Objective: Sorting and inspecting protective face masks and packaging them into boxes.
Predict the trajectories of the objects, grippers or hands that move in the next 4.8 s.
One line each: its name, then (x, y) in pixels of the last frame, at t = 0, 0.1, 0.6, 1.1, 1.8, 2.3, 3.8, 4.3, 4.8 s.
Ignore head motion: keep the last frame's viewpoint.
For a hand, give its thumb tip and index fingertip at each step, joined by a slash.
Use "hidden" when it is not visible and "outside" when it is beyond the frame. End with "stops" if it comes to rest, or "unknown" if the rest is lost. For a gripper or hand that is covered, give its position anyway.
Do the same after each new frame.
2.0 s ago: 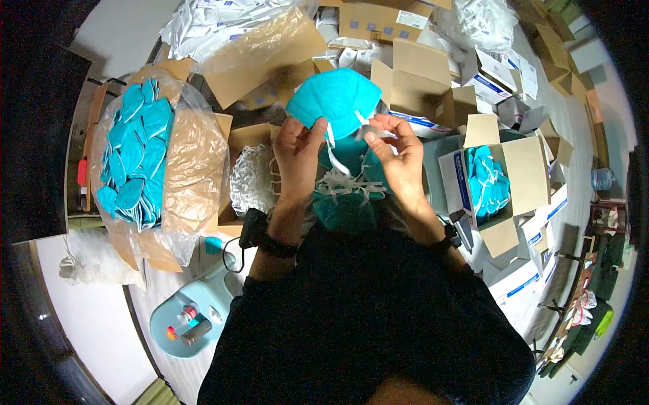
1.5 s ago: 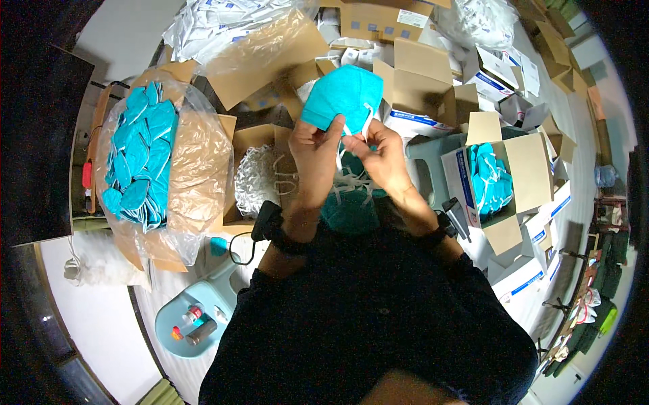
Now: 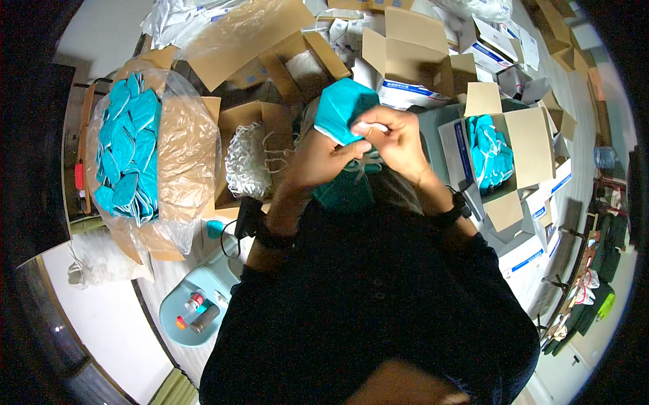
teal folded face mask: (345, 109) (348, 115) (326, 108) (324, 125) (328, 110) (327, 114) (249, 189) (293, 194) (293, 194)
teal folded face mask: (345, 193) (345, 193) (345, 193) (345, 193) (345, 193) (345, 193) (345, 193) (332, 162) (336, 190)
left hand: (367, 146)/(366, 122) (369, 149)/(369, 134) (345, 133)/(349, 133) (341, 128)/(344, 132) (332, 131)/(339, 136) (337, 137)/(331, 132) (241, 160)/(249, 158) (317, 165)/(303, 147) (330, 173)/(323, 170)
right hand: (363, 123)/(358, 125) (379, 101)/(375, 106) (361, 120)/(364, 118) (361, 91)/(368, 95) (347, 111)/(345, 127) (352, 110)/(341, 125) (353, 164)/(358, 159) (354, 156)/(358, 160) (344, 172)/(335, 165)

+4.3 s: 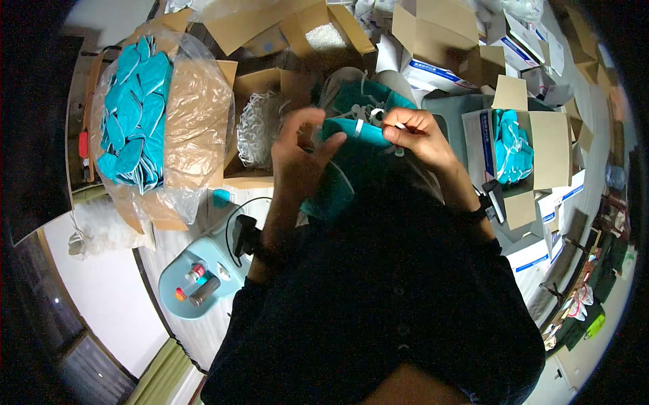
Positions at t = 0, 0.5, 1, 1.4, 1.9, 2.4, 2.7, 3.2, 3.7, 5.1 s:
teal folded face mask: (357, 137) (357, 167) (302, 136) (354, 147) (364, 161) (328, 136) (327, 134) (321, 125) (348, 121) (298, 125)
left hand: (341, 138)/(327, 117) (355, 148)/(346, 144) (286, 117)/(289, 125) (328, 136)/(327, 138) (352, 146)/(352, 133) (309, 121)/(308, 116) (302, 118)/(300, 113) (295, 115)/(294, 109) (326, 117)/(323, 111) (274, 105)/(287, 112)
right hand: (383, 132)/(385, 137) (370, 148)/(362, 140) (406, 154)/(410, 156) (372, 125)/(374, 120) (375, 127)/(381, 126) (380, 164)/(386, 160) (386, 169)/(391, 169) (383, 170)/(386, 170) (364, 140)/(363, 141) (367, 121)/(361, 135)

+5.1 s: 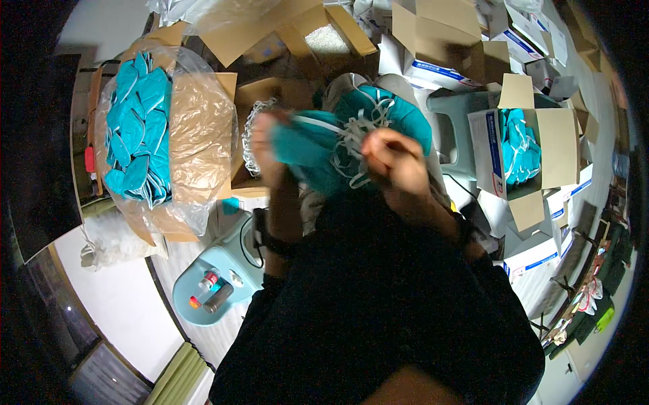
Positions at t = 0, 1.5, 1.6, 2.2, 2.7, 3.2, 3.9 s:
teal folded face mask: (304, 140) (328, 183) (349, 200) stops
teal folded face mask: (409, 122) (409, 122) (413, 125) (397, 108) (361, 115) (364, 112) (354, 115)
left hand: (280, 119)/(292, 125) (334, 142)/(330, 140) (351, 145)/(347, 138) (395, 139)/(384, 125) (373, 129)/(371, 128) (370, 133)/(367, 130) (347, 137)/(343, 128)
right hand: (374, 135)/(367, 149) (416, 166)/(423, 150) (427, 133)/(437, 125) (413, 100)/(406, 106) (383, 137)/(387, 131) (381, 137)/(385, 136) (363, 147)/(360, 136)

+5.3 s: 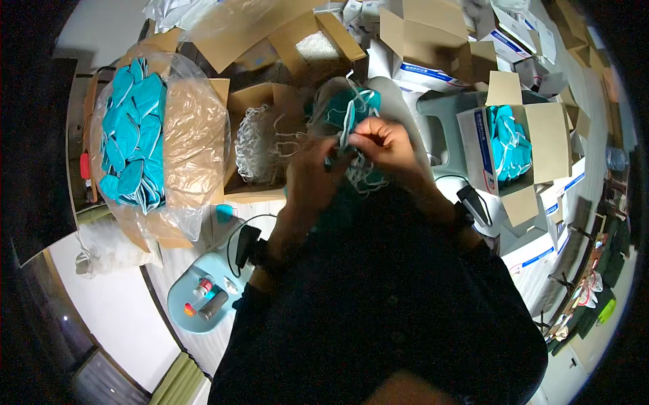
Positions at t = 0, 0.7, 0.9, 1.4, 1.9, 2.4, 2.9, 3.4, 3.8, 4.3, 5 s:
teal folded face mask: (347, 130) (302, 123) (312, 130) (224, 141) (345, 182) stops
teal folded face mask: (360, 104) (360, 104) (360, 104) (360, 104) (360, 104) (357, 104) (325, 77) (358, 99) (358, 116) (322, 100) (326, 127)
left hand: (344, 152)/(334, 146) (315, 147)/(314, 146) (317, 144)/(319, 142) (201, 144)/(205, 140) (323, 139)/(318, 138) (348, 123)/(329, 118) (318, 106)/(311, 106) (360, 130)/(349, 118) (348, 138)/(342, 138) (329, 126)/(327, 117) (321, 152)/(317, 142)
right hand: (353, 138)/(357, 140) (344, 150)/(342, 146) (350, 158)/(347, 149) (366, 192)/(364, 189) (338, 110)/(336, 105) (375, 162)/(373, 158) (384, 136)/(387, 133) (360, 133)/(359, 130) (382, 116)/(380, 117) (352, 132)/(356, 112) (386, 99)/(390, 101)

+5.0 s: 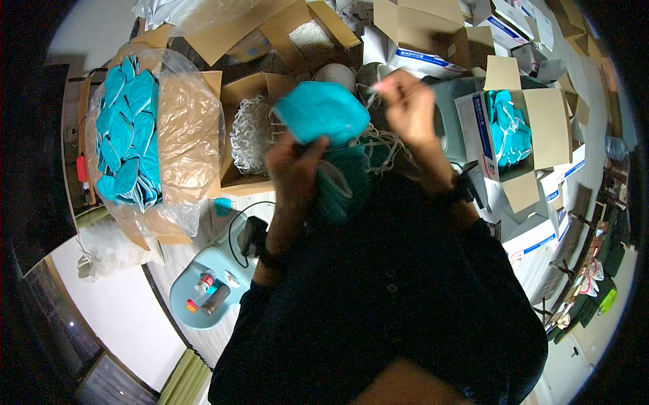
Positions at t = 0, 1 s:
teal folded face mask: (321, 112) (333, 99)
left hand: (317, 139)/(313, 129) (339, 132)/(332, 132)
right hand: (383, 84)/(388, 86) (344, 116)/(347, 108)

